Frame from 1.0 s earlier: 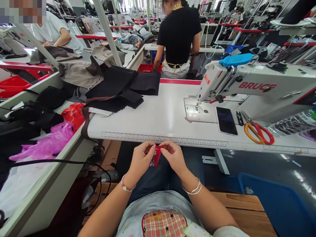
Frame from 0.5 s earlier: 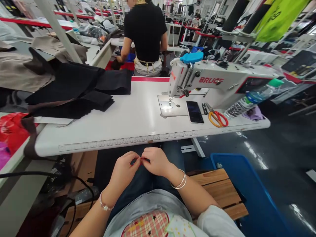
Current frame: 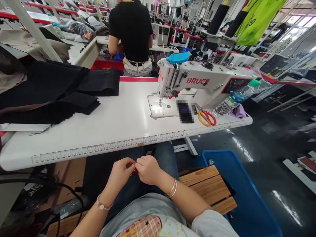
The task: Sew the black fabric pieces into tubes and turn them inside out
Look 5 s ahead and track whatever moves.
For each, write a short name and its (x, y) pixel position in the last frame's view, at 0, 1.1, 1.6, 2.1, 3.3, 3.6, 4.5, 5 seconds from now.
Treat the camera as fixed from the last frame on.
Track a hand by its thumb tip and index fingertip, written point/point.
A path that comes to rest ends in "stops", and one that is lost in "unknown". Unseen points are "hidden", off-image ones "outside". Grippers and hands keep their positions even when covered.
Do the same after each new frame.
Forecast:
small red snack packet: (135, 169) (154, 165) (145, 154) (142, 156) (134, 158) (134, 158) (133, 158) (137, 164)
black thread snips: (195, 109) (195, 109) (197, 104) hidden (142, 169) (142, 169) (176, 124) (190, 104)
left hand: (134, 165)/(136, 169) (155, 165)/(156, 167) (146, 160)/(149, 157) (141, 162)/(143, 159) (135, 171)/(138, 168) (135, 171)/(138, 168) (136, 172)/(138, 170) (138, 177)/(141, 174)
right hand: (137, 168)/(138, 170) (199, 108)/(198, 110) (199, 105)/(201, 107) unknown

